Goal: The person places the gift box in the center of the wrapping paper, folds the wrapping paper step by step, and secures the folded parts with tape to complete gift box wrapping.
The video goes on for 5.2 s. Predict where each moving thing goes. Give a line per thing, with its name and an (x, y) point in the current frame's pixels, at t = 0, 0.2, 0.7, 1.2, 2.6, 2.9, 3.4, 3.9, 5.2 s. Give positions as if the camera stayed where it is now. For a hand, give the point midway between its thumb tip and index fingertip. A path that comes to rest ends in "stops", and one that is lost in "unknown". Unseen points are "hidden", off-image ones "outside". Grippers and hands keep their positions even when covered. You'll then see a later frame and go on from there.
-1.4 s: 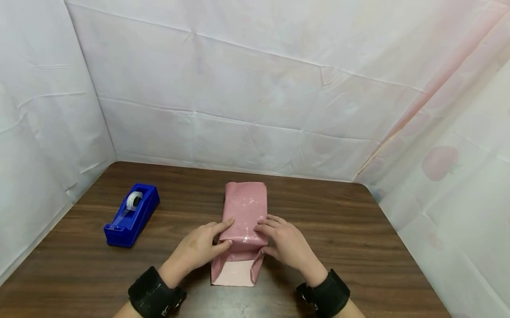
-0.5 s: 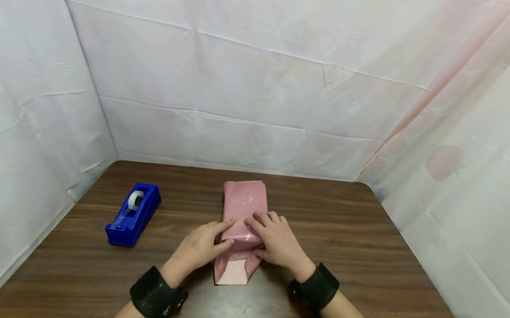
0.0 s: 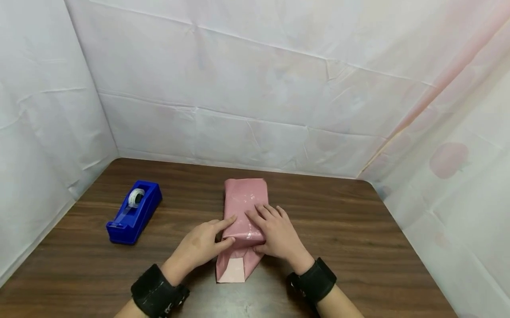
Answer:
left hand: (233, 231) (233, 230) (233, 230) (233, 229) (233, 230) (233, 229) (233, 230) (233, 229) (220, 253)
right hand: (248, 232) (247, 234) (251, 236) (264, 274) (253, 291) (248, 303) (244, 299) (247, 293) (255, 240)

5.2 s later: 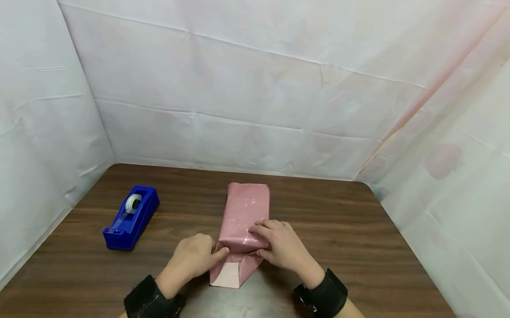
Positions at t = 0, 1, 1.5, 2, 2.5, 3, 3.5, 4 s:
left hand: (217, 258) (215, 272) (227, 272) (238, 265) (240, 271) (242, 274) (240, 278) (242, 284)

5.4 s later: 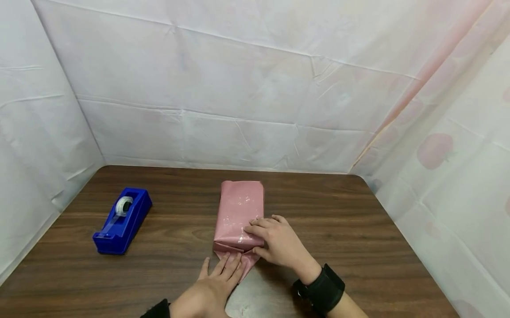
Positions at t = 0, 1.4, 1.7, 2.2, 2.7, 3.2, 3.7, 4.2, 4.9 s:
left hand: (245, 295) (226, 280) (223, 273) (224, 272) (224, 277) (221, 242) (225, 244) (222, 244) (216, 265)

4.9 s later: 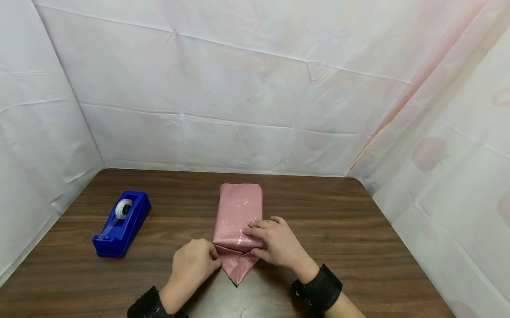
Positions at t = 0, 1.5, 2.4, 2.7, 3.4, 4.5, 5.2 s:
left hand: (214, 267) (231, 287) (234, 275) (236, 265) (235, 258) (228, 239) (230, 239)
right hand: (246, 244) (246, 244) (248, 244) (252, 258) (244, 260) (244, 255) (244, 243)

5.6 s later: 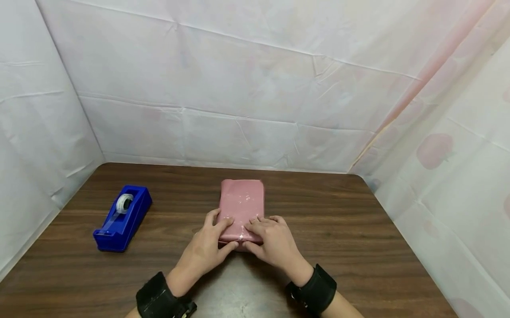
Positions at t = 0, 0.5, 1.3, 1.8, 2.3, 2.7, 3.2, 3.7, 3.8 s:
left hand: (233, 233) (234, 230) (235, 233) (236, 235) (231, 238) (230, 236) (227, 234) (194, 221) (184, 222)

